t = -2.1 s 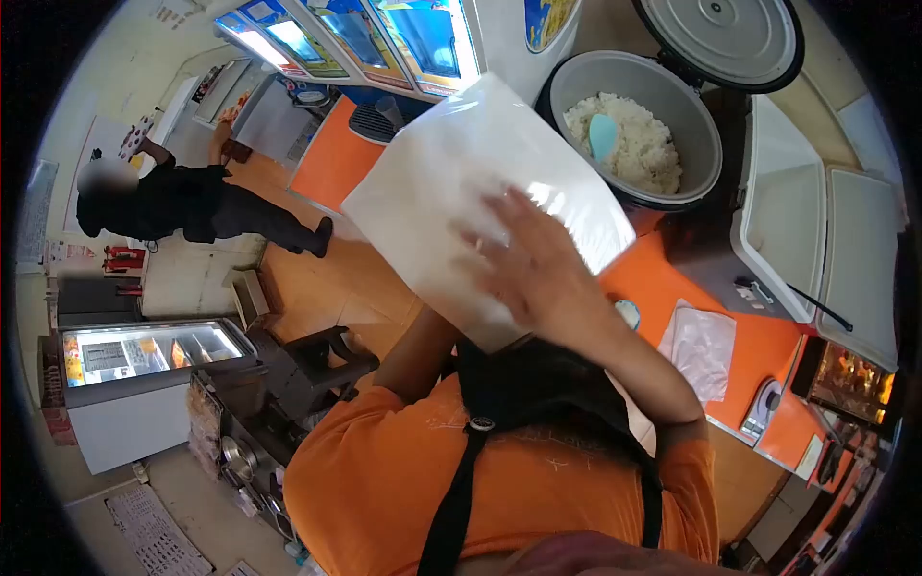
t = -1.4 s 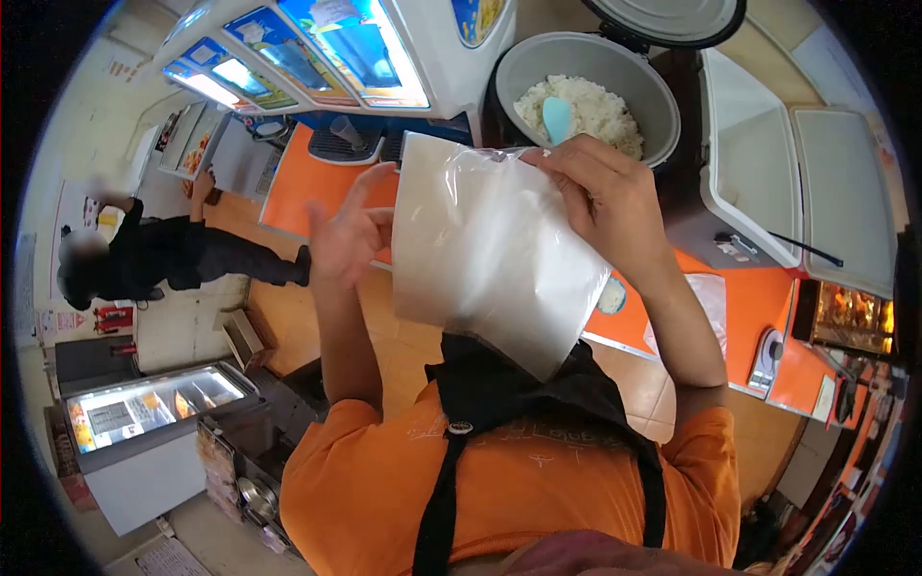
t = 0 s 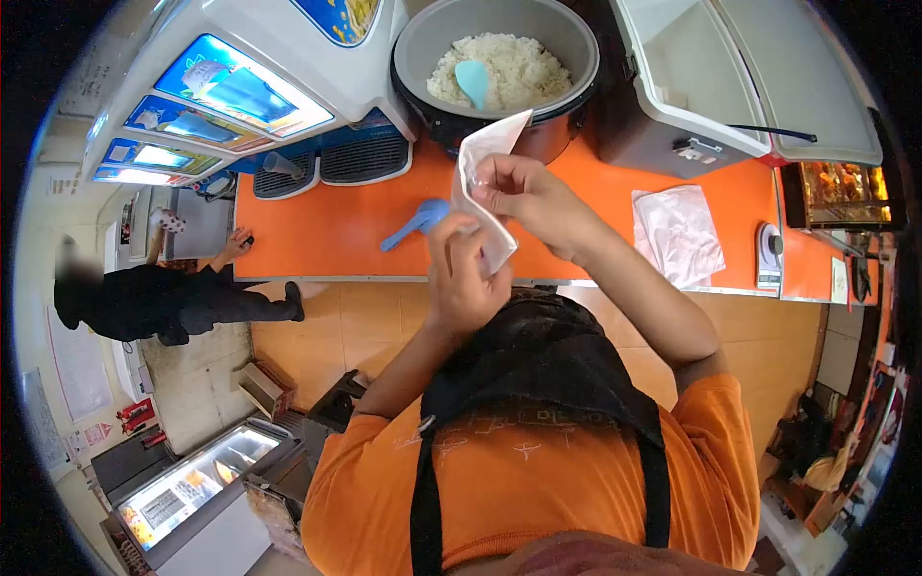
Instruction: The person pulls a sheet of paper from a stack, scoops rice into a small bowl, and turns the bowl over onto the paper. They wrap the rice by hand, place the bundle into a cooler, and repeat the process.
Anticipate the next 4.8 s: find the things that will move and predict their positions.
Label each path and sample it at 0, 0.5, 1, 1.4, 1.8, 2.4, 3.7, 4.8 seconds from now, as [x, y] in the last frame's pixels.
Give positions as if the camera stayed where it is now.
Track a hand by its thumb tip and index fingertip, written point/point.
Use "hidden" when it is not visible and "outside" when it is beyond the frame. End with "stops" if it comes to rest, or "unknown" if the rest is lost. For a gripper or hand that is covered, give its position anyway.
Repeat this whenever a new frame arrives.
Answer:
clear plastic pack of paper sheets: [486, 187] [512, 237] [525, 329] [485, 269] [527, 288] [567, 285] [512, 310] [504, 298]
left hand: [496, 245]/[485, 223] [481, 246]/[469, 210] [469, 381]/[472, 369] [464, 340]/[464, 327] [490, 351]/[493, 339] [460, 324]/[465, 299] [517, 357]/[504, 370] [525, 346]/[511, 359]
right hand: [475, 190]/[475, 195] [518, 225]/[518, 221] [607, 393]/[626, 375] [665, 299]/[670, 274] [559, 354]/[555, 344] [612, 351]/[632, 354] [559, 353]/[549, 331] [547, 345]/[541, 342]

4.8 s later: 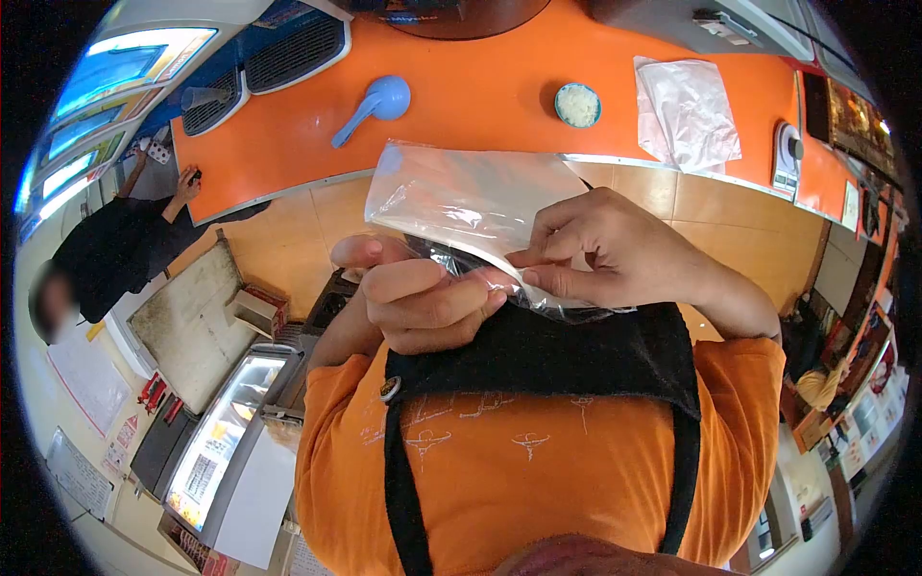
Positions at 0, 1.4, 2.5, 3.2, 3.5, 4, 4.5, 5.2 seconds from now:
clear plastic pack of paper sheets: [475, 213] [448, 186] hidden [149, 216] [243, 173] [196, 207] stops
stack of white paper sheets: hidden hidden [749, 100] [702, 125] [670, 135] [623, 100] [496, 93] [462, 87]
left hand: [510, 282]/[491, 306] [491, 259]/[518, 262] [298, 222]/[313, 235] [176, 216]/[172, 199] [288, 193]/[290, 191] [330, 118]/[349, 103] [423, 120]/[417, 62] [327, 101]/[309, 53]
right hand: [541, 277]/[533, 270] [560, 251]/[554, 240] [901, 284]/[883, 241] [806, 146]/[792, 135] [765, 149]/[760, 144] [728, 94]/[674, 41] [615, 78]/[596, 73] [610, 14]/[580, 14]

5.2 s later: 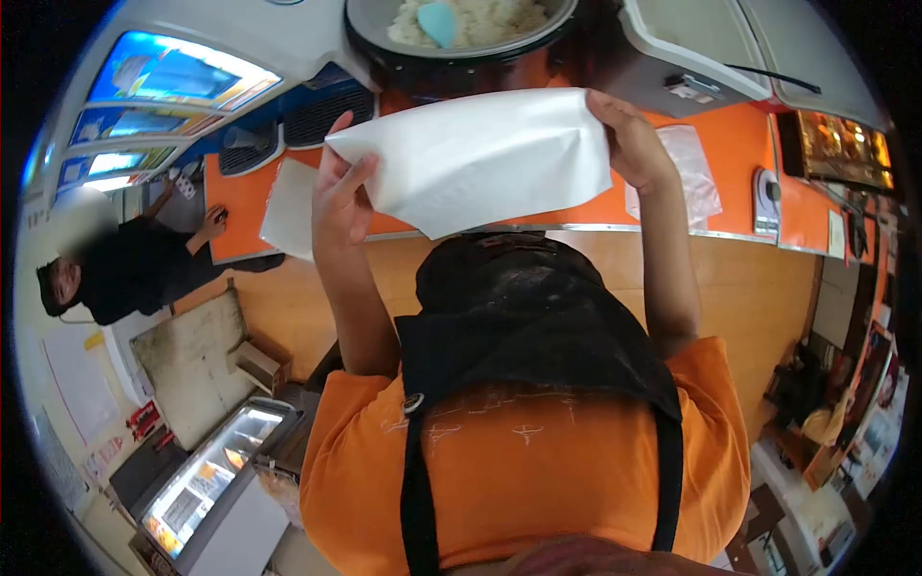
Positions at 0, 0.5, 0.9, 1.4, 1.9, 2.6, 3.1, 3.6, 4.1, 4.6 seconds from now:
stack of white paper sheets: [475, 158] [416, 208] [402, 234] [633, 205] [668, 207] [555, 179] [557, 170] [531, 170] stops
small blue bowl: [567, 169] [567, 169] [567, 169] [567, 169] [574, 180] [462, 204] [585, 170] [533, 180] [532, 181] [594, 169]
left hand: [374, 158]/[358, 117] [335, 151]/[328, 135] [313, 171]/[307, 150] [510, 178]/[507, 159] [561, 201]/[579, 153] [470, 226]/[446, 168] [547, 196]/[537, 152] [499, 208]/[502, 168] [521, 210]/[524, 159] [505, 224]/[505, 161]
right hand: [588, 94]/[566, 96] [513, 267]/[490, 251] [522, 241]/[510, 224] [678, 203]/[672, 191] [698, 218]/[695, 204] [549, 135]/[555, 116] [569, 172]/[586, 156] [542, 208]/[564, 158] [536, 208]/[546, 162] [586, 184]/[599, 152]

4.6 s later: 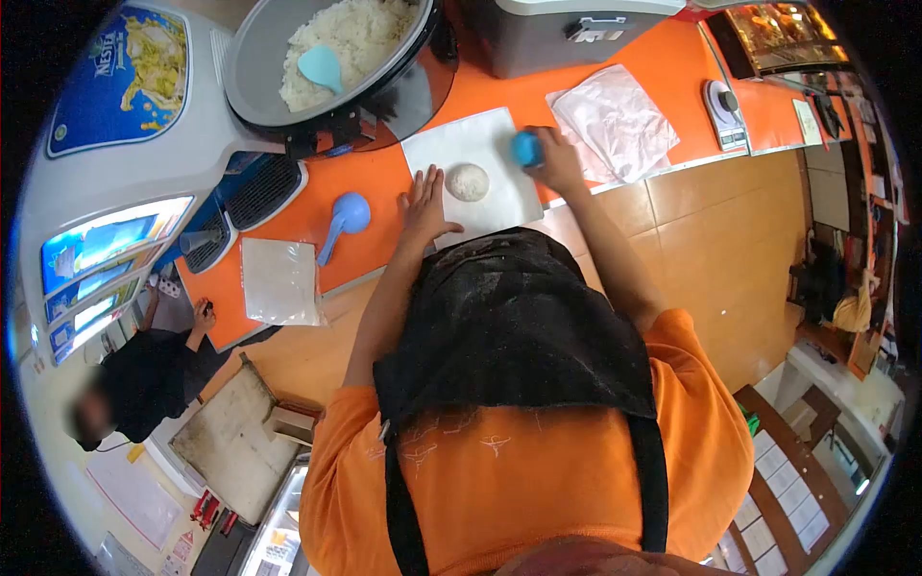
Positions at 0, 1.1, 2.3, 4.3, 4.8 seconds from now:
small blue bowl: [527, 148] [562, 153] stops
left hand: [460, 233]/[438, 172] [453, 230]/[439, 172] [416, 331]/[419, 328] [292, 351]/[289, 347] [385, 323]/[381, 323]
right hand: [523, 168]/[525, 131] [532, 219]/[534, 216] [224, 189]/[213, 180] [315, 368]/[337, 388] [505, 205]/[499, 191]

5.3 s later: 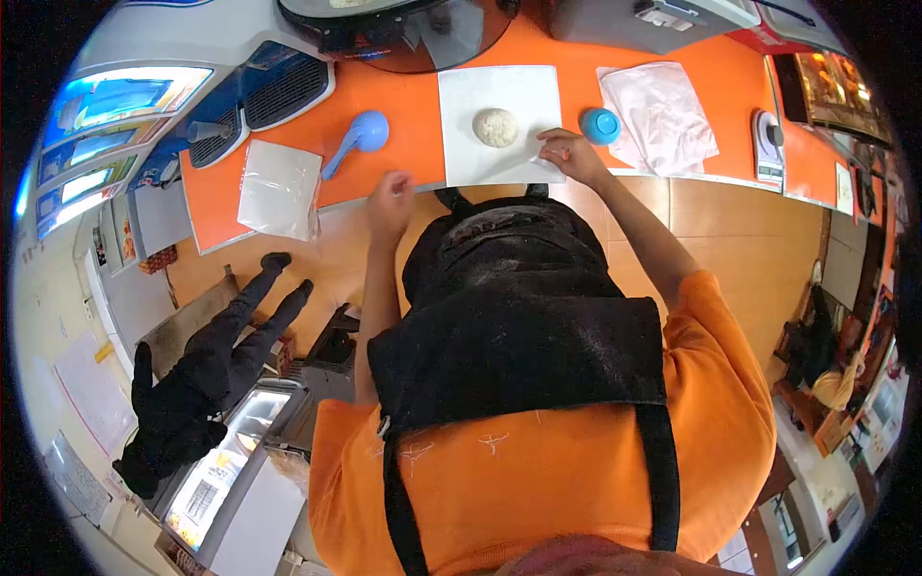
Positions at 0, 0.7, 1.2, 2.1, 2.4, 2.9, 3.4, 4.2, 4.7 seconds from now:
left hand: [413, 182]/[406, 174] [512, 166]/[504, 168] [489, 137]/[477, 141] [467, 161]/[445, 142] [443, 131]/[429, 117] [489, 99]/[481, 79] [487, 154]/[492, 153] [458, 142]/[454, 138] [439, 121]/[442, 132]
right hand: [544, 156]/[543, 152] [527, 208]/[514, 182] [547, 140]/[547, 142] [512, 184]/[504, 144] [515, 187]/[504, 144] [513, 187]/[503, 142] [532, 151]/[529, 123] [517, 171]/[503, 146] [516, 175]/[503, 148]

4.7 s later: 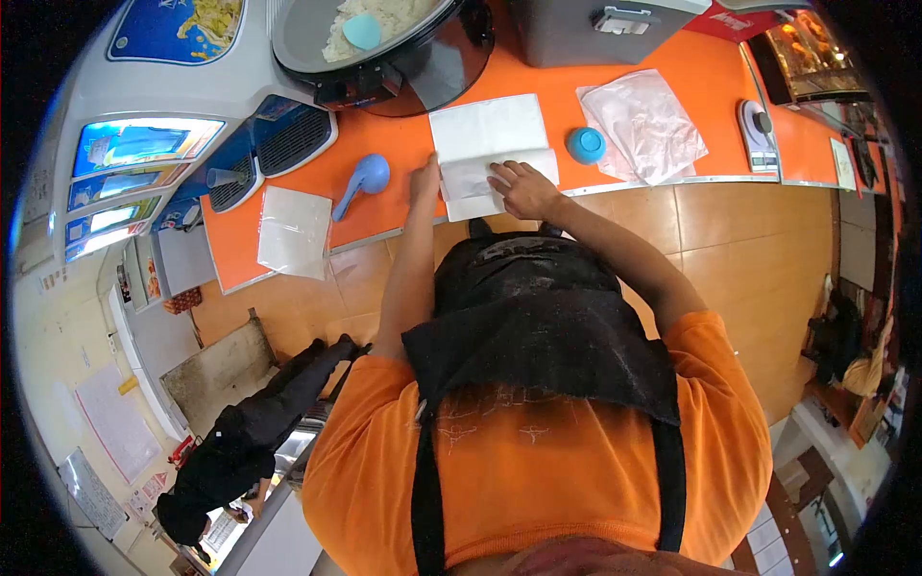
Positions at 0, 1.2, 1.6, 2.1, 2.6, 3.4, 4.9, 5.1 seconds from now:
rice portion with white paper wrapper: [483, 176] [489, 169] [490, 173] [492, 173] [473, 159] [477, 107] outside outside
left hand: [434, 159]/[439, 170] [476, 181]/[465, 173] [475, 178]/[468, 177] [474, 180]/[466, 175] [463, 172]/[455, 160] [463, 141]/[432, 114] [367, 22]/[377, 22] [369, 60]/[376, 64]
right hand: [509, 202]/[494, 178] [511, 172]/[514, 164] [513, 173]/[516, 170] [515, 175]/[519, 169] [495, 148]/[490, 143] [493, 124]/[454, 112] outside [617, 63]/[593, 42]

